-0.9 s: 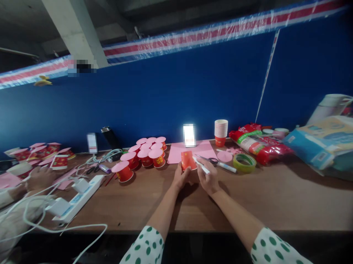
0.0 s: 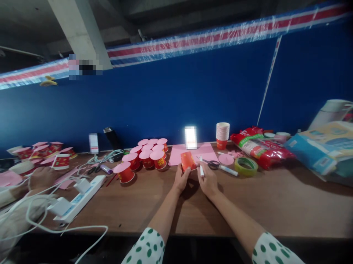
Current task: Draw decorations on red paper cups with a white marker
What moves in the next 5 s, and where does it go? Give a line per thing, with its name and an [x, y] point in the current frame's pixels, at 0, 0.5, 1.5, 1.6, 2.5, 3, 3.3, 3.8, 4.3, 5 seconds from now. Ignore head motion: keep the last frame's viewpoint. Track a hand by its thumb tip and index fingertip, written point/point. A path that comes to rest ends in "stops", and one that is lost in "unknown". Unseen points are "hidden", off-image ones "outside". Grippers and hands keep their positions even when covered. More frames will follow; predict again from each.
right hand: [199, 169]/[196, 162] [199, 169]/[196, 162] [199, 169]/[196, 162] [199, 169]/[196, 162] [199, 168]/[197, 161] [200, 169]/[197, 160] [199, 169]/[196, 160] [198, 169]/[196, 160] [198, 169]/[195, 160] [195, 176]/[191, 166]

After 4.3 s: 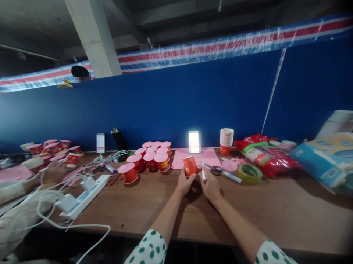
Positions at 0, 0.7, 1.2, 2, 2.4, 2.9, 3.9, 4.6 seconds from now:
right hand: [201, 173]/[199, 165] [198, 180]/[194, 170] stops

